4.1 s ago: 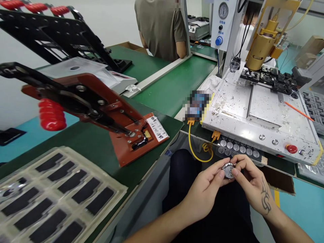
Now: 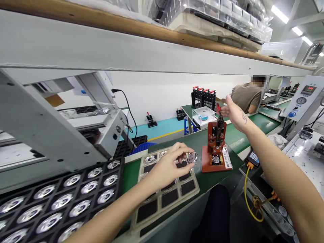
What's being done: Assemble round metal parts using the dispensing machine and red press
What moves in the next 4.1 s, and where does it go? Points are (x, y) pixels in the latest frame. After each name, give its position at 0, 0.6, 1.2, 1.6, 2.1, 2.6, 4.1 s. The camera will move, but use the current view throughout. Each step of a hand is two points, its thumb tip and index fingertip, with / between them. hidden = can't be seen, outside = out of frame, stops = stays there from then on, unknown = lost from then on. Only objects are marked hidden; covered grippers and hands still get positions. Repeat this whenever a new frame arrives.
round metal watch case with cover: (191, 158) (208, 167) (234, 179) (240, 180) (243, 182) (246, 181) (252, 185)
left hand: (190, 163)/(193, 155) (205, 174)/(210, 163) (232, 182)/(239, 171) (239, 183)/(245, 173) (241, 190)/(246, 176) (252, 197)/(247, 174) (256, 183)/(245, 183)

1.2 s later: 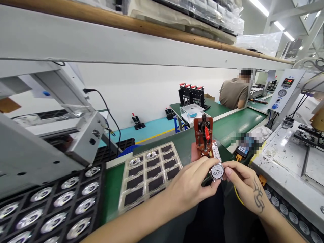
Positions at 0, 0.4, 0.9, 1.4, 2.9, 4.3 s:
round metal watch case with cover: (217, 171) (222, 172) (225, 173) (228, 172) (232, 175) (235, 176)
left hand: (215, 174)/(220, 164) (221, 175)/(226, 165) (223, 181)/(228, 167) (233, 186)/(229, 166) (234, 172)/(226, 174) (239, 180)/(227, 180)
right hand: (225, 169)/(218, 168) (229, 171)/(222, 169) (232, 172)/(227, 171) (232, 178)/(227, 169) (238, 172)/(233, 171) (240, 176)/(238, 172)

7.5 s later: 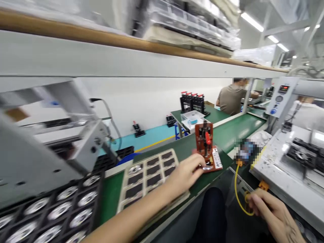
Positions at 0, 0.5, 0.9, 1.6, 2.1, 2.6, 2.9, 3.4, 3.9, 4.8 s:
round metal watch case: (204, 167) (304, 179) outside (316, 151) (317, 151) stops
round metal watch case: (303, 153) (303, 153) (303, 153) (299, 135) (283, 145) (282, 157) (273, 185) (283, 224) (284, 222) (282, 215)
left hand: (201, 165)/(203, 168) (283, 185)/(288, 189) (300, 154)/(301, 144) (298, 140)/(296, 134) (281, 150)/(284, 142) (286, 165)/(286, 155) (272, 192)/(276, 183) (277, 231)/(289, 227) (280, 228)/(288, 223) (288, 218)/(281, 209)
right hand: (250, 200)/(247, 205) (276, 188)/(274, 177) outside (303, 156)/(307, 153) (293, 150)/(297, 152) outside outside (296, 228)/(288, 216) (291, 241)/(281, 233) (304, 223)/(304, 233)

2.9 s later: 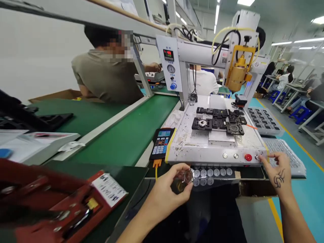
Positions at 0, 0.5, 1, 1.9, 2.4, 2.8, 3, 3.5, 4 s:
round metal watch case: (185, 176) (208, 189) (208, 187) (199, 197) (194, 202) (193, 203) (193, 203) (195, 204) (196, 204)
round metal back cover: hidden hidden hidden (215, 187) (215, 193) (211, 197) (206, 199) (197, 205) (198, 205)
left hand: (187, 182)/(189, 171) (206, 197)/(212, 186) (207, 194)/(211, 184) (201, 198)/(200, 186) (190, 202)/(197, 189) (188, 203)/(196, 190) (189, 204)/(196, 189) (192, 206)/(199, 188) (192, 207)/(200, 190)
right hand: (262, 154)/(268, 156) (215, 183)/(210, 180) (216, 193)/(210, 194) (214, 184)/(218, 186) (216, 187)/(220, 194) (212, 190)/(217, 199) (208, 192)/(214, 201) (200, 198)/(206, 206) (201, 199)/(207, 208)

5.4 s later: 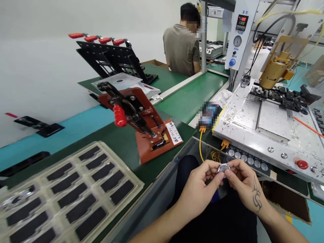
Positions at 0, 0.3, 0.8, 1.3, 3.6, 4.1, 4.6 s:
red press lever handle: (120, 115) (120, 115) (101, 84) (81, 49) (121, 114) stops
round metal watch case: hidden hidden hidden (151, 144) outside hidden hidden
round metal back cover: hidden hidden hidden (150, 143) outside hidden hidden
round metal watch case: (18, 199) (18, 199) (18, 199) (18, 199) (18, 199) (8, 202) (69, 169)
round metal watch case: (224, 168) (223, 168) (200, 152) (173, 136) hidden hidden hidden
round metal back cover: (224, 167) (223, 167) (200, 152) (173, 135) hidden hidden hidden
left hand: (224, 173)/(223, 172) (224, 171)/(222, 173) (146, 133)/(147, 137) (50, 47)/(74, 56) outside (18, 194)/(7, 191) (67, 172)/(66, 173)
right hand: (225, 169)/(225, 171) (225, 171)/(225, 165) (200, 162)/(197, 148) (173, 142)/(171, 135) unknown

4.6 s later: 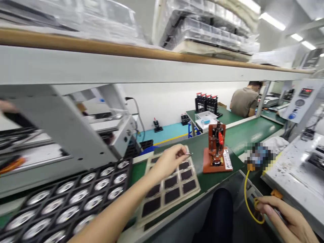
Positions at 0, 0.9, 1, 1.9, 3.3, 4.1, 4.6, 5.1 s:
round metal watch case: hidden outside outside outside (289, 227) (289, 225) (294, 226) (288, 218)
round metal watch case: (188, 155) outside outside (320, 163) outside outside outside hidden
round metal back cover: hidden hidden hidden hidden hidden hidden outside (307, 238)
left hand: (187, 156)/(186, 156) (320, 173)/outside (321, 166)/outside (320, 153)/(321, 147) (281, 231)/(291, 224) (282, 233)/(291, 228) (296, 239)/(293, 223) (287, 215)/(286, 214)
right hand: (261, 205)/(257, 208) outside outside (317, 162)/(319, 160) outside outside/(286, 239) outside (310, 232)/outside

